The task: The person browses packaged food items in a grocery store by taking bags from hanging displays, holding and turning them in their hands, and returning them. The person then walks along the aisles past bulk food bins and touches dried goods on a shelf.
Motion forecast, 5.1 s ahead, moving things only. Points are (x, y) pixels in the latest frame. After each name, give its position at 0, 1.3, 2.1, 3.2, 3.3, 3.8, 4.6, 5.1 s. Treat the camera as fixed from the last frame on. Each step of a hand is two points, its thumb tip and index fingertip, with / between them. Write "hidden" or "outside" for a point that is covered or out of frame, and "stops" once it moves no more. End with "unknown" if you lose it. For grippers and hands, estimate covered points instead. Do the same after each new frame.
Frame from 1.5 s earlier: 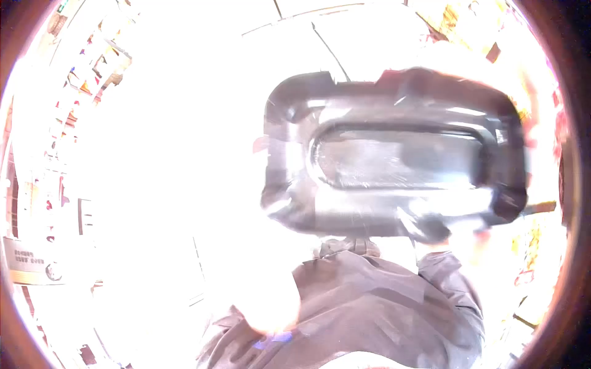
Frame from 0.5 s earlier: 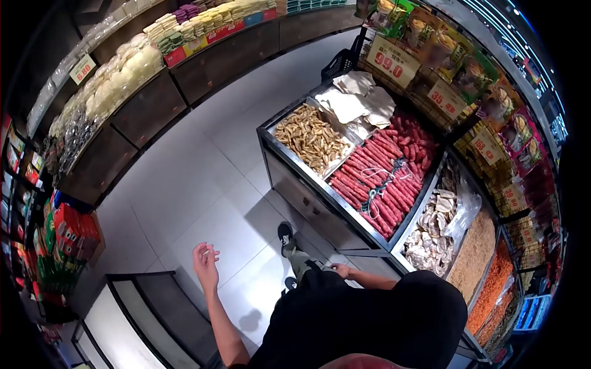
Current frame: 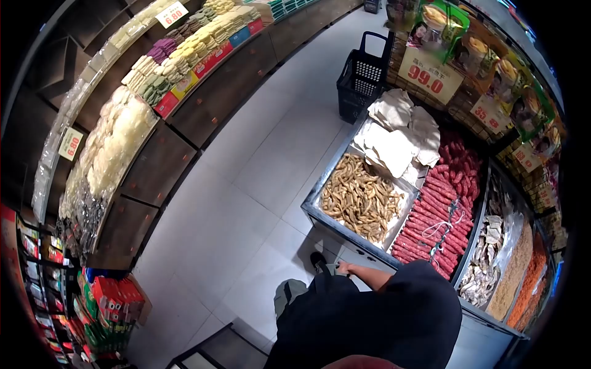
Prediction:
clear bag of pickled greens: hidden (403, 22) (403, 22) (397, 17) (400, 19) (381, 20) (314, 76) (308, 76)
left hand: (279, 327)/(280, 327) (260, 135)/(262, 138) (283, 105)/(285, 108) (283, 114)/(285, 117) (284, 114)/(286, 117) (289, 115)/(291, 118) (311, 77)/(317, 81) (302, 76)/(311, 80)
right hand: (330, 273)/(336, 263) (315, 101)/(313, 101) (375, 31)/(382, 30) (387, 22)/(386, 19) (390, 26)/(388, 21) (360, 19)/(372, 20) (314, 85)/(319, 93) (379, 9)/(397, 15)

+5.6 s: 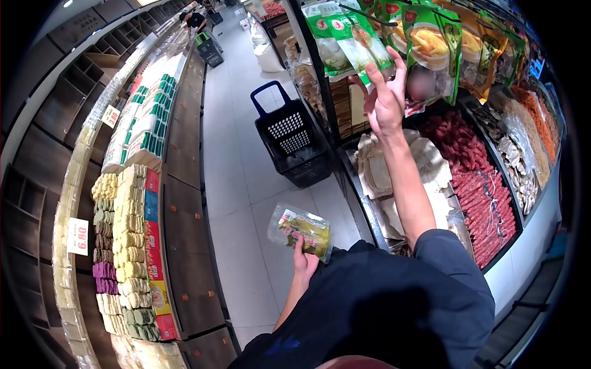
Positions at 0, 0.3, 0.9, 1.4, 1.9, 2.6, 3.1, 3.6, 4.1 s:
clear bag of pickled greens: (300, 232) (303, 232) (287, 204) (279, 216) (284, 217) (292, 191) (289, 188) (290, 203) hidden
green and white pickled pepper packet: (360, 46) (415, 83) (321, 215) (310, 229) (314, 233) (324, 207) (299, 192) (300, 207) hidden
green and white pickled pepper packet: (323, 42) (323, 42) (323, 42) (323, 42) (349, 41) (370, 157) (328, 204) (325, 220) hidden
left hand: (300, 239)/(308, 230) (301, 239)/(309, 230) (315, 227)/(319, 217) (309, 239)/(308, 229) (313, 242)/(312, 232) (320, 217)/(322, 206) (318, 219)/(322, 206) (320, 232)/(320, 221) unknown
right hand: (371, 70)/(383, 54) (412, 137)/(428, 130) (332, 234)/(333, 229) (348, 153)/(345, 146) (351, 74)/(355, 59) (387, 208)/(391, 210) (347, 231)/(351, 229) (351, 86)/(349, 62) (368, 72)/(361, 56)

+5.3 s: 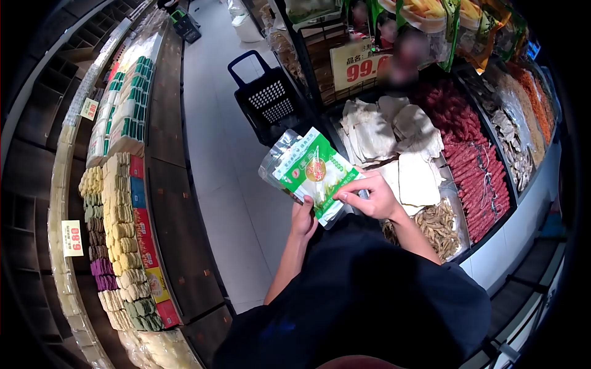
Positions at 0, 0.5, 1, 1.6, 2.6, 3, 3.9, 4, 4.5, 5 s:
clear bag of pickled greens: (274, 161) (269, 171) (265, 179) (267, 166) (269, 168) (270, 167) (272, 170) (271, 170) (270, 174) (281, 170)
green and white pickled pepper packet: (316, 173) (306, 189) (301, 197) (305, 184) (304, 190) (304, 193) (306, 197) (306, 197) (306, 200) (320, 181)
green and white pickled pepper packet: (312, 9) (312, 9) outside (345, 136) (311, 178) (348, 140) (371, 18) (346, 12) outside outside
left hand: (304, 197)/(312, 179) (306, 204)/(307, 190) (299, 211)/(304, 198) (311, 194)/(311, 179) (302, 209)/(308, 190) (310, 209)/(311, 191) (312, 215)/(312, 196) (312, 215)/(312, 195) (313, 216)/(310, 197) (317, 209)/(317, 193)
right hand: (344, 197)/(339, 197) (344, 127)/(336, 117) (341, 21)/(332, 10) (373, 175)/(370, 166) (333, 191)/(333, 171) (372, 163)/(374, 142) (409, 64)/(427, 48) (380, 45)/(396, 30) (315, 79)/(316, 55) (336, 204)/(334, 165)

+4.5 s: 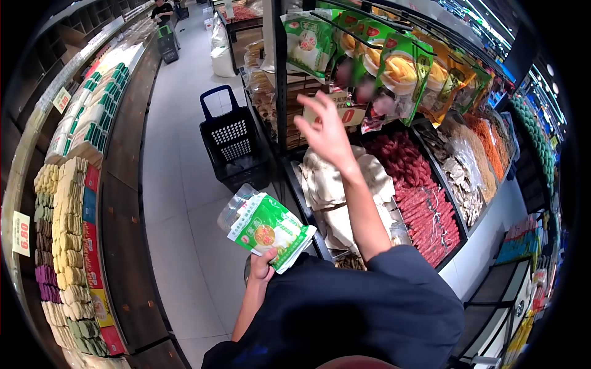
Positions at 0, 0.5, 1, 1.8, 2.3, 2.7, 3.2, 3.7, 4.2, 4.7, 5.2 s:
green and white pickled pepper packet: hidden hidden hidden hidden hidden hidden (254, 232) (250, 236) (268, 233) (262, 234) (259, 233)
green and white pickled pepper packet: hidden hidden hidden (278, 226) (277, 223) (275, 223) (285, 224) (285, 229) (300, 206) (315, 192) (306, 191)
green and white pickled pepper packet: (270, 234) (286, 217) (298, 205) (339, 162) (381, 94) (369, 91) (305, 85) hidden hidden hidden hidden
left hand: (274, 251)/(271, 233) (277, 244)/(276, 230) (280, 244)/(278, 226) (272, 247)/(271, 231) (270, 245)/(270, 229) (268, 244)/(267, 229) (277, 245)/(275, 228) (276, 250)/(275, 231) (272, 244)/(271, 228) (264, 247)/(267, 231) (261, 245)/(263, 230)
right hand: (297, 125)/(300, 103) (299, 239)/(299, 204) (313, 226)/(306, 195) (354, 188)/(361, 162) (383, 132)/(400, 104) (374, 125)/(391, 97) (321, 90)/(331, 63) (293, 139)/(291, 114) (311, 233)/(308, 196) (320, 219)/(325, 179) (317, 214)/(319, 182)

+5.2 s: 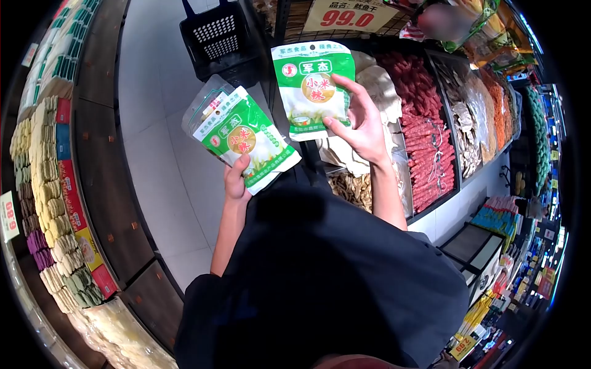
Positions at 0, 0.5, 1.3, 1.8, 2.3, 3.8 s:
clear bag of pickled greens: (205, 104) (209, 104) (204, 105) (205, 104) (200, 107) (258, 130)
green and white pickled pepper packet: (316, 89) (402, 57) outside outside outside hidden
left hand: (246, 157)/(250, 137) (244, 155)/(249, 136) (242, 156)/(246, 137) (239, 156)/(246, 136) (249, 154)/(248, 133) (263, 155)/(264, 136)
right hand: (328, 123)/(334, 80) (400, 101)/(426, 53) (450, 32)/outside outside (271, 147)/(262, 79) unknown

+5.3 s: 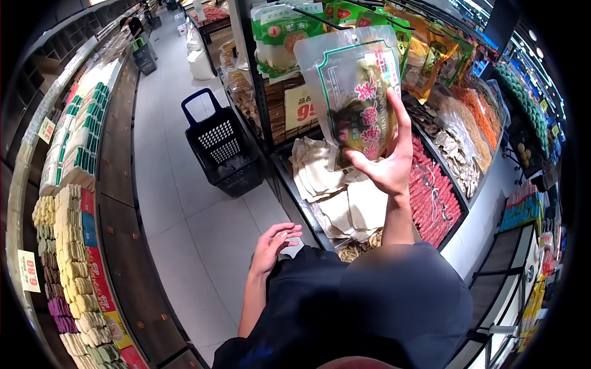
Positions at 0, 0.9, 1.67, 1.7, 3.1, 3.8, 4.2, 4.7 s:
clear bag of pickled greens: (356, 97) (315, 75) (302, 64) stops
bright green bamboo shoot bag: (378, 58) (378, 58) (378, 62) (376, 61) (277, 209) (280, 213) (257, 219) (260, 229)
bright green bamboo shoot bag: (343, 47) (343, 47) (343, 47) (343, 47) (373, 62) (329, 165) (288, 196) (291, 208)
left hand: (284, 234)/(292, 226) (285, 242)/(293, 235) (293, 231)/(301, 226) (294, 230)/(302, 225) (282, 231)/(278, 214) (280, 236)/(290, 209) (263, 239)/(270, 220) (260, 250)/(271, 230)
right hand: (349, 153)/(388, 93) (309, 109)/(334, 57) (365, 97)/(408, 61) (366, 97)/(410, 62) (387, 94)/(379, 83) (356, 193)/(353, 175) (338, 204)/(324, 181) (367, 78)/(358, 69)

